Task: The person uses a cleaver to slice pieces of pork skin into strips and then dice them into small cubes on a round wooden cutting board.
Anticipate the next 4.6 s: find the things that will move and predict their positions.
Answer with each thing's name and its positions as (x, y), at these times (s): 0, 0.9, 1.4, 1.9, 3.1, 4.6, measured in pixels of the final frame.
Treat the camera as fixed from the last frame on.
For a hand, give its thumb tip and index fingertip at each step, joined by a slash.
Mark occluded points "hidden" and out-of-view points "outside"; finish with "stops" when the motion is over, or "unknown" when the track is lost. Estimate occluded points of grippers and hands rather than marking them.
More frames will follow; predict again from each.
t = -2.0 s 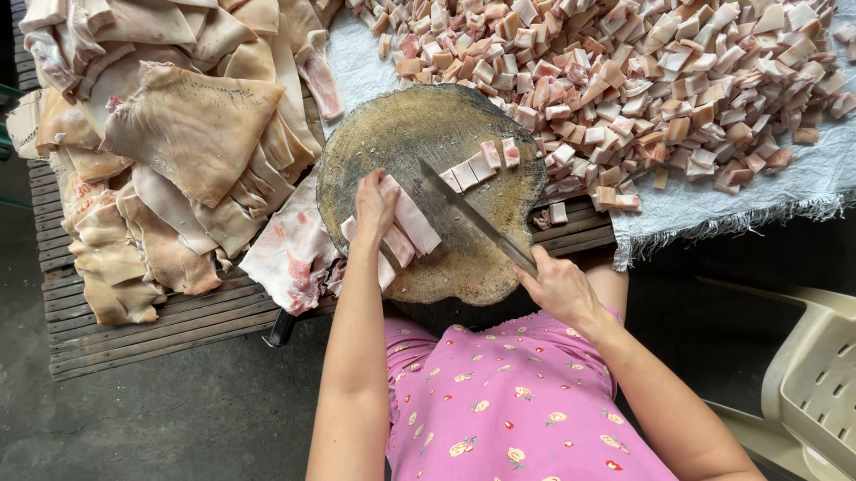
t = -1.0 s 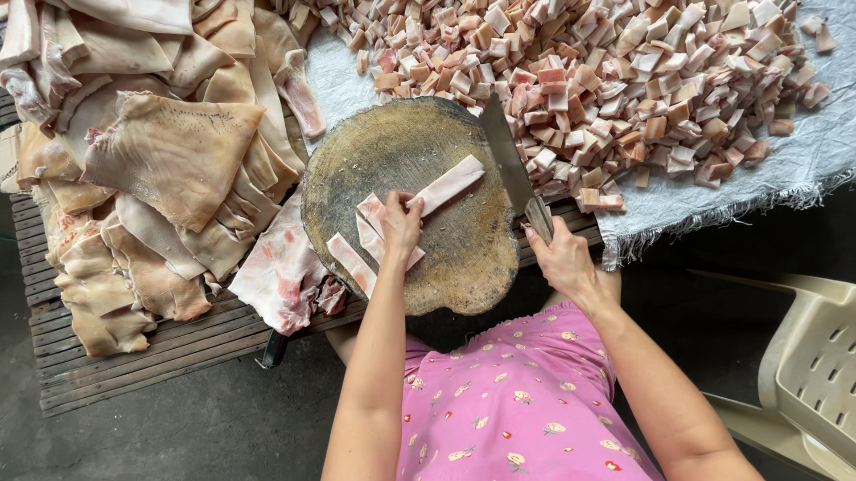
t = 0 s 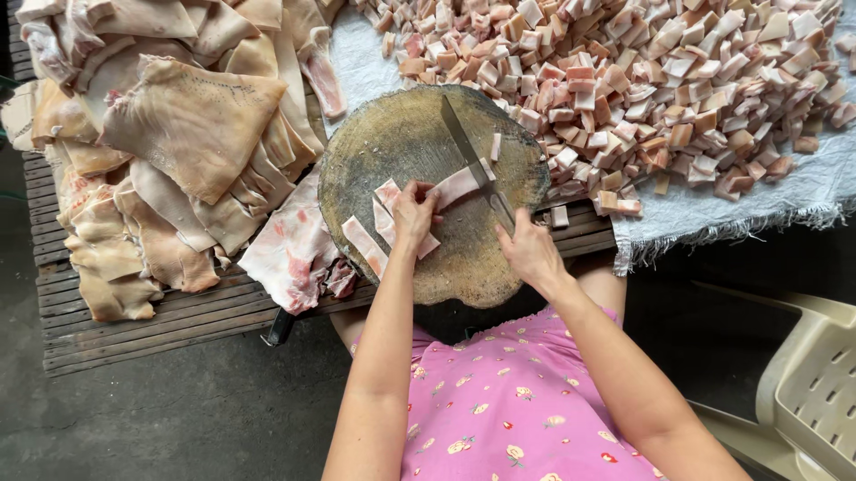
steel cleaver: (471, 158) (476, 106) (464, 161) (448, 203) (467, 162) (472, 100)
long pork skin strip: (459, 184) (449, 190) (441, 191) (454, 177) hidden hidden
long pork skin strip: (396, 207) (396, 207) (396, 207) (407, 223) (448, 188) (457, 185)
left hand: (437, 193)/(433, 189) (437, 191)/(436, 185) (433, 187)/(432, 183) (394, 196)/(379, 186) (417, 199)/(410, 193) (436, 193)/(435, 192)
right hand: (496, 220)/(513, 220) (508, 214)/(522, 209) (496, 235)/(509, 232) (493, 261)/(507, 254) (497, 223)/(510, 222) (501, 211)/(512, 208)

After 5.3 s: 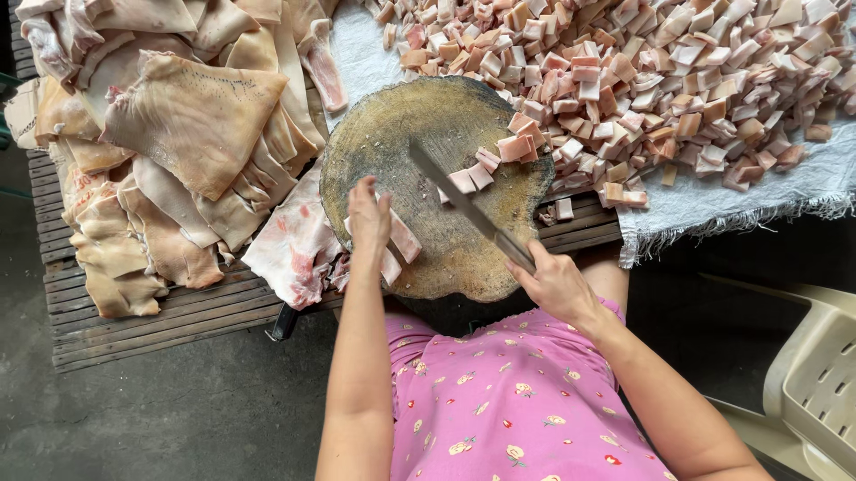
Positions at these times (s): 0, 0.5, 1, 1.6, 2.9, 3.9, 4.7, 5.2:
steel cleaver: (460, 200) (558, 107) (516, 145) (486, 145) (452, 163) (504, 153) (465, 89) (460, 96)
pointed pork skin strip: (401, 237) (435, 234) (477, 180) (451, 191) (446, 191) hidden hidden hidden
pink-streaked pork skin strip: (387, 263) (387, 263) (387, 263) (387, 263) (387, 263) (453, 181) stops
left hand: (388, 191)/(373, 177) (414, 202)/(408, 206) (439, 184)/(438, 176) (426, 194)/(426, 188) (403, 189)/(394, 166) (425, 192)/(421, 184) (423, 196)/(419, 191) (429, 196)/(426, 191)
right hand: (510, 264)/(524, 254) (573, 172)/(592, 175) (538, 220)/(549, 208) (514, 218)/(528, 215) (499, 245)/(513, 237) (532, 225)/(544, 218) (496, 204)/(511, 203) (497, 210)/(511, 199)

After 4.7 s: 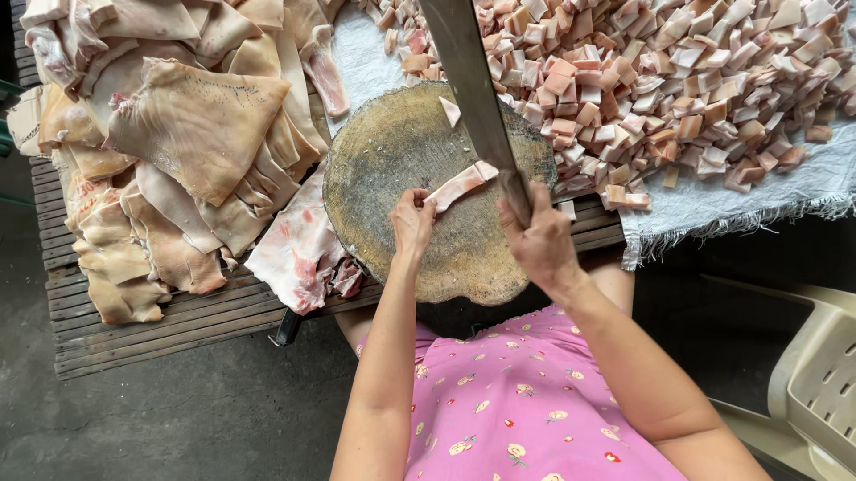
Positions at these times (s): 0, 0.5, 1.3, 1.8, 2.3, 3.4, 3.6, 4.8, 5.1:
steel cleaver: (475, 94) (469, 101) (443, 176) (463, 211) (508, 133) (452, 130) (449, 129) (475, 153) (484, 147)
white and pink pork skin slab: (294, 251) (294, 251) (294, 251) (294, 251) (294, 251) (305, 244) (270, 220) (415, 194) (419, 184)
left hand: (431, 200)/(426, 195) (436, 199)/(434, 195) (434, 200)/(429, 191) (405, 223)/(397, 211) (414, 222)/(408, 212) (269, 249)/(260, 253) (227, 210)/(223, 211) (460, 237)/(444, 234) (475, 267)/(479, 257)
right hand: (504, 206)/(519, 206) (505, 212)/(519, 202) (475, 239)/(496, 232) (520, 264)/(534, 257) (538, 210)/(552, 207) (483, 197)/(503, 189) (482, 198)/(500, 191) (506, 213)/(523, 198) (511, 214)/(530, 195)

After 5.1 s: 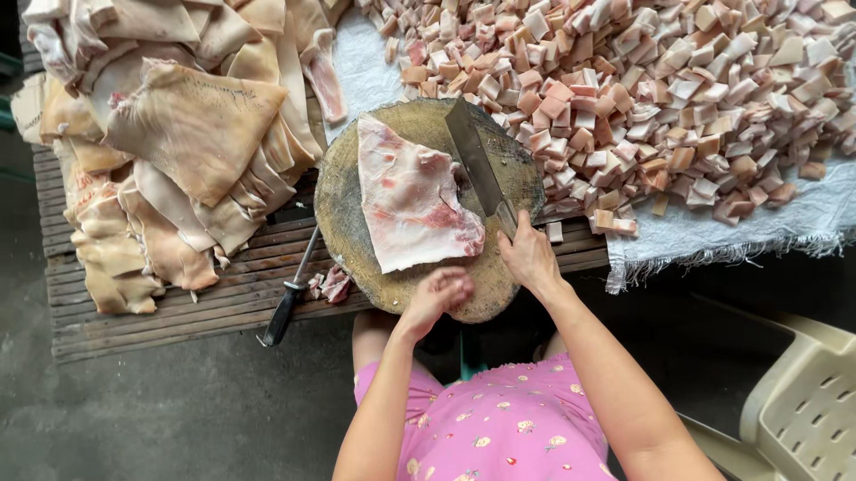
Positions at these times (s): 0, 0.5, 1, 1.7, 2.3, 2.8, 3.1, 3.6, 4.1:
steel cleaver: (476, 160) (466, 145) (476, 159) (474, 160) (488, 194) (500, 185) (501, 184) (495, 193) (497, 181)
white and pink pork skin slab: (412, 200) (412, 200) (412, 200) (404, 194) (399, 206) (394, 194) (397, 194) (398, 205) (388, 188)
left hand: (460, 281)/(465, 270) (477, 379)/(454, 385) (455, 335)/(446, 339) (465, 198)/(461, 163) (483, 258)/(458, 221) (438, 219)/(448, 227) (441, 217)/(453, 228) (473, 244)/(461, 229) (448, 207)/(448, 200)
right hand: (500, 232)/(521, 212) (491, 220)/(511, 204) (499, 225)/(517, 211) (495, 234)/(517, 223) (509, 260)/(528, 247) (515, 260)/(537, 247) (515, 262)/(537, 248) (513, 262)/(535, 242) (511, 255)/(529, 243)

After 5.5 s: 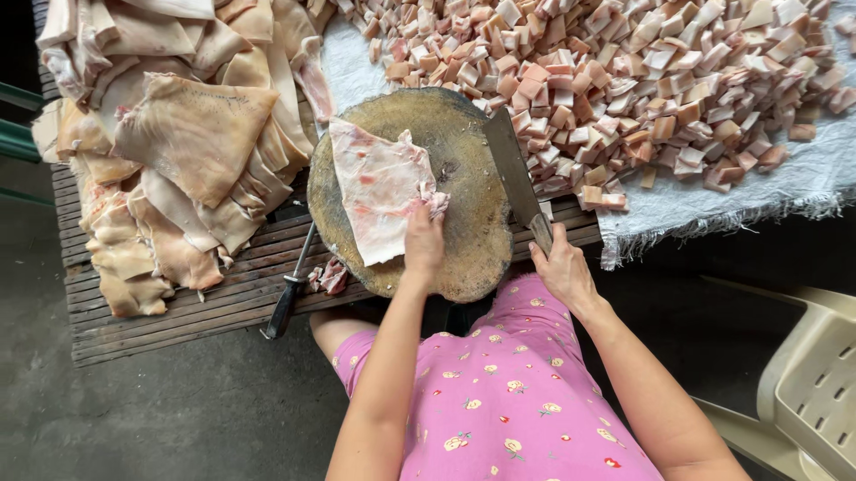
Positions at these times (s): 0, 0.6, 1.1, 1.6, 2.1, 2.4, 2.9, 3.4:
steel cleaver: (514, 171) (509, 171) (508, 174) (456, 184) (418, 141) (429, 168) (425, 140) (438, 154)
white and pink pork skin slab: (383, 191) (381, 191) (389, 194) (401, 198) (405, 212) (419, 214) (416, 215) (422, 221)
left hand: (439, 218)/(430, 209) (428, 225)/(433, 236) (398, 215)/(388, 199) (411, 246)/(379, 222) (388, 237)/(358, 211) (413, 177)/(401, 153) (406, 183)/(406, 170) (396, 216)/(403, 198)
right hand: (532, 244)/(550, 231) (528, 246)/(546, 233) (528, 246)/(543, 236) (492, 245)/(506, 230) (456, 219)/(469, 208) (464, 226)/(479, 216) (464, 199)/(475, 185) (491, 248)/(504, 228)

